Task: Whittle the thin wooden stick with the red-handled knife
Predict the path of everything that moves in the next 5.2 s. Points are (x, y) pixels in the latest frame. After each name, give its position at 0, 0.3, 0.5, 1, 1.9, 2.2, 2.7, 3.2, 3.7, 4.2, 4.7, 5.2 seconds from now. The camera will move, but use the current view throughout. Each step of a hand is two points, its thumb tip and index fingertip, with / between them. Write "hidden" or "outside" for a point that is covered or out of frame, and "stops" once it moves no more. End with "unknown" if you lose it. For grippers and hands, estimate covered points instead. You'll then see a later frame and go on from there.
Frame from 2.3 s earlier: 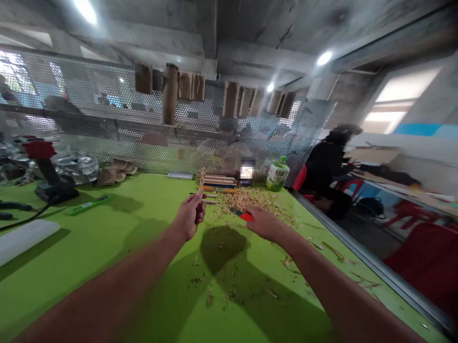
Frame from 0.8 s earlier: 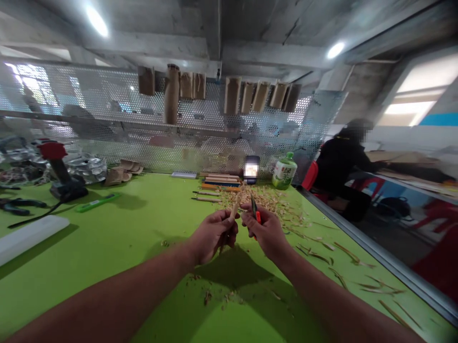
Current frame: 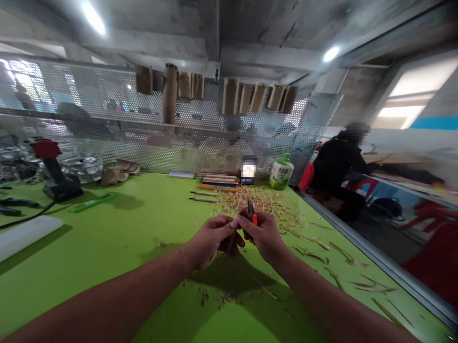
thin wooden stick: (235, 227) (235, 226) (234, 226) (235, 226) (234, 225) (233, 223) (232, 222) (232, 223) (230, 221) (221, 213) stops
red-handled knife: (253, 214) (252, 214) (252, 214) (252, 215) (251, 214) (250, 215) (250, 215) (250, 215) (250, 215) (245, 218) (241, 219) (241, 220)
left hand: (238, 220)/(240, 233) (240, 221)/(240, 232) (240, 222)/(239, 233) (240, 222)/(239, 232) (240, 222)/(238, 231) (239, 221)/(238, 231) (237, 219)/(236, 230) (238, 219)/(236, 230) (236, 218)/(235, 228) (227, 210)/(227, 216) (225, 209)/(227, 214) (223, 208)/(226, 212)
right hand: (236, 217)/(237, 221) (237, 217)/(237, 222) (236, 218)/(236, 222) (236, 218)/(236, 222) (234, 219)/(235, 218) (235, 218)/(235, 220) (234, 218)/(234, 219) (234, 219)/(235, 220) (234, 219)/(234, 216) (232, 221)/(229, 214) (231, 221)/(226, 218) (229, 223)/(228, 228)

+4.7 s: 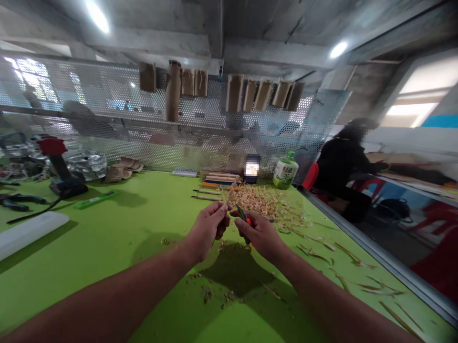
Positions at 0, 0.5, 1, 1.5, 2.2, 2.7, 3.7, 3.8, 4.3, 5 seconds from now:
left hand: (229, 207)/(230, 213) (227, 206)/(229, 211) (227, 207)/(229, 211) (228, 208)/(230, 212) (230, 207)/(231, 213) (233, 211)/(230, 222) stops
right hand: (234, 219)/(229, 216) (233, 221)/(231, 227) (234, 221)/(232, 228) (232, 222)/(231, 228) (239, 217)/(241, 227) stops

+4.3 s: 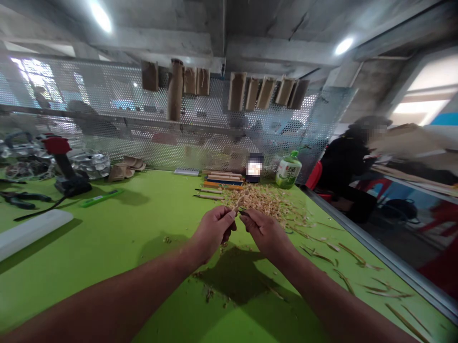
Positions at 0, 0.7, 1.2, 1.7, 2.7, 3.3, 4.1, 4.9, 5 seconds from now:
thin wooden stick: (233, 213) (232, 212) (234, 213) (233, 212) (224, 235) stops
red-handled knife: (245, 214) (244, 217) (245, 214) (243, 214) (241, 233) (238, 236) (235, 235) stops
left hand: (237, 212)/(234, 223) (236, 212)/(233, 222) (237, 214)/(235, 223) (236, 216)/(234, 223) (223, 241)/(223, 243) (221, 244)/(219, 245) stops
right hand: (241, 217)/(244, 227) (240, 219)/(243, 228) (241, 218)/(245, 228) (240, 217)/(246, 227) (242, 235)/(244, 240) (241, 238)/(247, 247) (237, 238)/(242, 246) stops

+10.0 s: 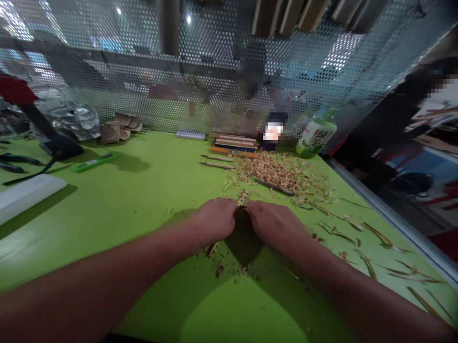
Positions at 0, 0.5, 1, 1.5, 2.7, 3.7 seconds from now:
red-handled knife: (244, 208) (244, 209) (245, 209) (251, 207) (260, 209) (245, 219)
left hand: (230, 215)/(230, 219) (228, 215)/(230, 218) (230, 216)/(232, 218) (231, 213)/(229, 219) (250, 230)/(246, 201) (248, 243)/(247, 204)
right hand: (251, 213)/(254, 221) (254, 216)/(251, 220) (253, 214)/(253, 222) (256, 212)/(262, 222) (262, 211)/(264, 221) (251, 224)/(260, 235)

